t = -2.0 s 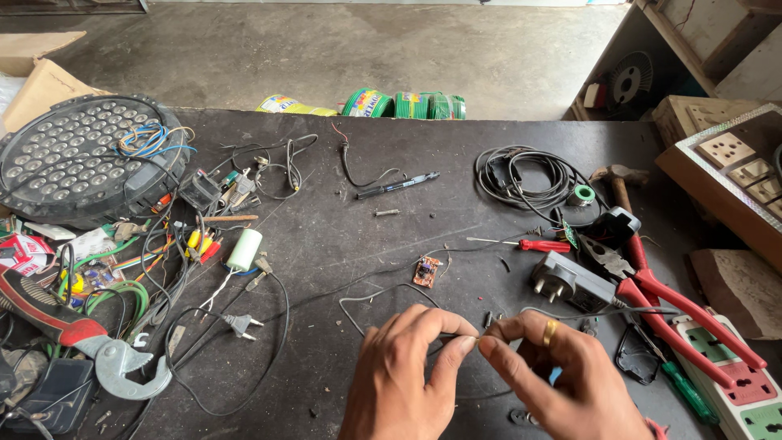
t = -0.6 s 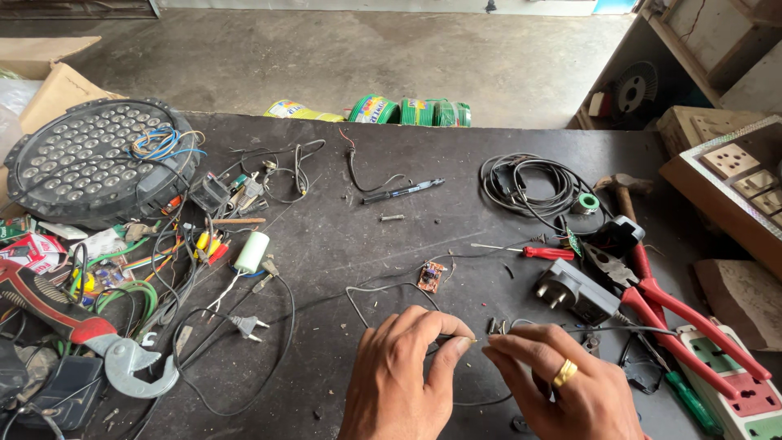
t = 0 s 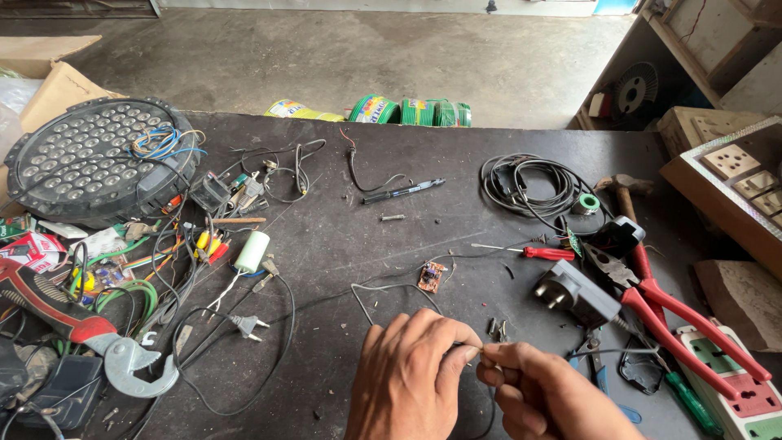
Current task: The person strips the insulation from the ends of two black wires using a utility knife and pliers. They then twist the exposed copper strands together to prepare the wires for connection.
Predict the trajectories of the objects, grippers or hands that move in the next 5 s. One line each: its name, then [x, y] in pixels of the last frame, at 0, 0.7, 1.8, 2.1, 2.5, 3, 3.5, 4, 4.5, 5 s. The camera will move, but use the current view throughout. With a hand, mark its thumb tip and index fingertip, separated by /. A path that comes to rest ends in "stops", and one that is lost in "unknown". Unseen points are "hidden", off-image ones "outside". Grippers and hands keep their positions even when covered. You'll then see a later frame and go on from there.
thin black wires: [470, 351] [467, 349] [464, 362] [465, 357] [472, 360] [469, 390] [484, 349] [487, 329] [476, 341] [476, 331]
left hand: [468, 343]/[466, 342] [465, 352]/[465, 343] [460, 338]/[465, 335] [456, 336]/[471, 339] [470, 339]/[479, 344] [485, 349]/[474, 363] [476, 354]/[477, 355] [481, 337]/[495, 331] [468, 333]/[465, 330] [480, 352]/[480, 341]
right hand: [493, 366]/[488, 357] [491, 370]/[496, 353] [497, 349]/[494, 333] [482, 354]/[479, 336] [485, 357]/[498, 352] [479, 386]/[489, 358] [485, 376]/[496, 353] [505, 346]/[506, 337] [504, 342]/[504, 323] [507, 343]/[514, 346]

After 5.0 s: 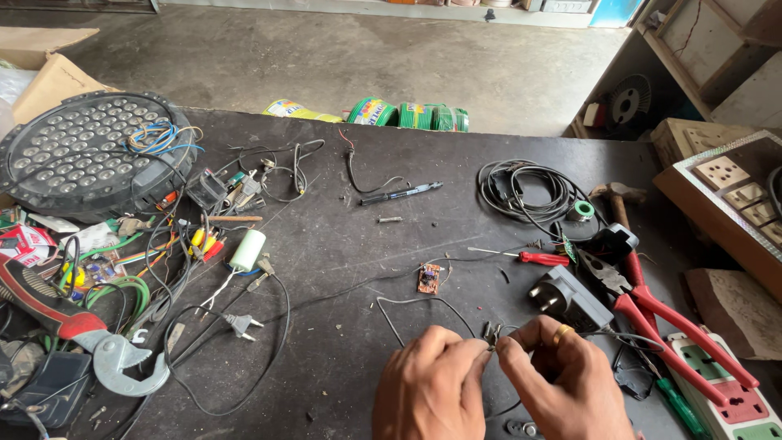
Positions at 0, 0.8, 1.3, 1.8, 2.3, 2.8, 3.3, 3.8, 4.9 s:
thin black wires: [474, 336] [477, 354] [461, 332] [440, 331] [430, 344] [407, 353] [409, 353] [410, 354] [428, 357]
red-handled pliers: [651, 310] [651, 310] [651, 310] [651, 310] [646, 302] [575, 355] [558, 354] [554, 355] [572, 401]
left hand: [479, 357]/[479, 346] [474, 350]/[474, 341] [444, 320]/[442, 306] [426, 319]/[421, 311] [431, 349]/[428, 342] [423, 351]/[414, 348] [432, 357]/[422, 352] [435, 363]/[427, 358] [453, 365]/[449, 357]
right hand: [505, 348]/[511, 351] [507, 368]/[511, 349] [629, 386]/[629, 392] [650, 289]/[650, 281] [637, 327]/[656, 286] [618, 362]/[578, 299] [606, 368]/[549, 307] [587, 372]/[545, 307] [589, 422]/[577, 374]

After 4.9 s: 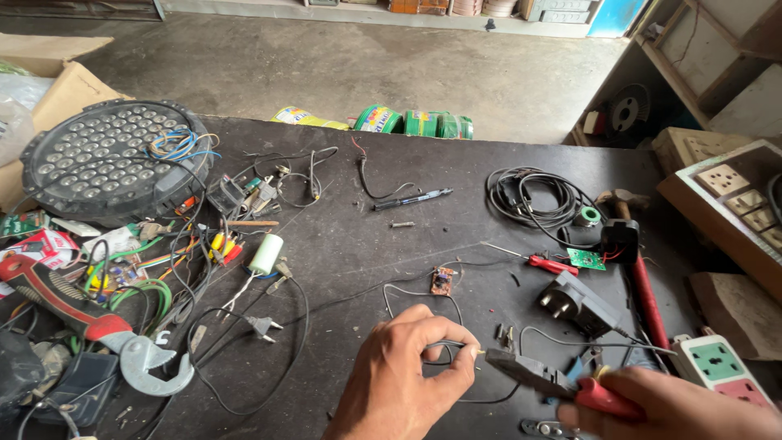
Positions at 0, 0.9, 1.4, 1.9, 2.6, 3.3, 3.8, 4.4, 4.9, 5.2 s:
thin black wires: [450, 351] [460, 339] [458, 342] [467, 343] [480, 349] [490, 354] [480, 354] [496, 352] [501, 353] [504, 354]
red-handled pliers: [586, 391] [609, 351] [600, 362] [715, 331] [734, 317] stops
left hand: [474, 357]/[470, 351] [484, 346]/[480, 351] [486, 351]/[481, 347] [475, 342]/[474, 339] [463, 343]/[468, 346] [479, 350]/[476, 369] [476, 342]/[469, 347] [488, 350]/[488, 345] [503, 367]/[501, 339] [498, 348]/[496, 343]
right hand: [600, 415]/[586, 370] [638, 382]/[607, 303] [617, 386]/[586, 313] [683, 371]/[674, 335] [561, 362]/[558, 332] [508, 367]/[516, 350] [506, 382]/[497, 361] [517, 367]/[506, 358] [513, 361]/[513, 353] [523, 361]/[510, 359]

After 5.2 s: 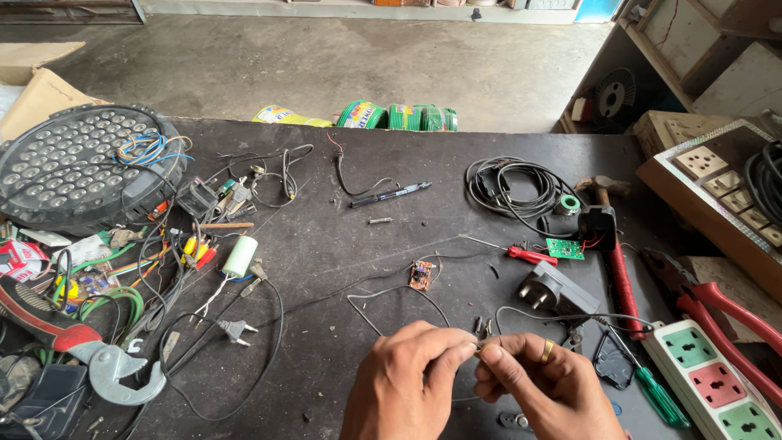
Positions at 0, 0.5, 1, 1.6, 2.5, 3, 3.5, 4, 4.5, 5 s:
thin black wires: [474, 348] [472, 354] [472, 353] [476, 354] [475, 354] [481, 349] [484, 352] [483, 353] [478, 352] [432, 330]
left hand: [465, 343]/[464, 338] [458, 346]/[461, 343] [458, 344]/[460, 347] [477, 356]/[473, 341] [470, 349]/[469, 343] [474, 348]/[473, 345] [476, 350]/[474, 347] [476, 352]/[474, 357] [473, 351]/[471, 346] [425, 328]/[415, 318]
right hand: [494, 354]/[483, 353] [496, 354]/[487, 351] [504, 351]/[488, 331] [497, 360]/[493, 352] [489, 360]/[487, 343] [493, 361]/[498, 345] [490, 364]/[496, 355] [494, 363]/[491, 354] [500, 351]/[490, 348] [500, 354]/[510, 309]

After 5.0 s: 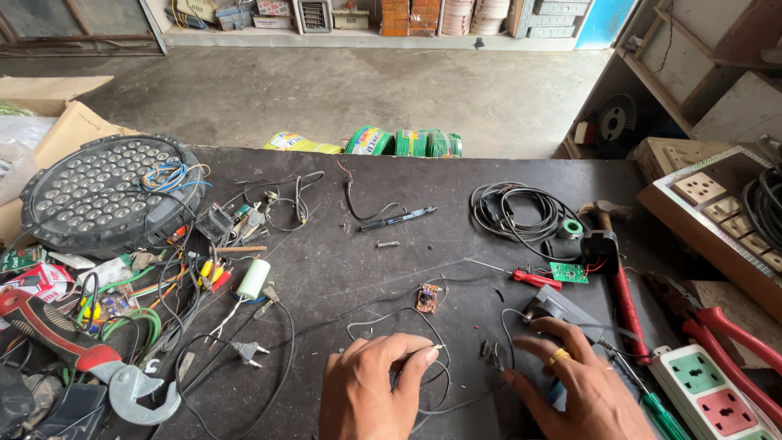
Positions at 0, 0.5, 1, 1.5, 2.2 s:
thin black wires: [440, 352] [446, 354] [441, 372] [428, 372] [428, 361]
left hand: [433, 350]/[423, 340] [439, 356]/[434, 342] [434, 365]/[432, 353] [431, 366]/[425, 361] [431, 372]/[415, 340]
right hand: [507, 377]/[516, 332] [502, 385]/[511, 363] [496, 401]/[506, 380] [469, 416]/[465, 363] [497, 365]/[522, 349]

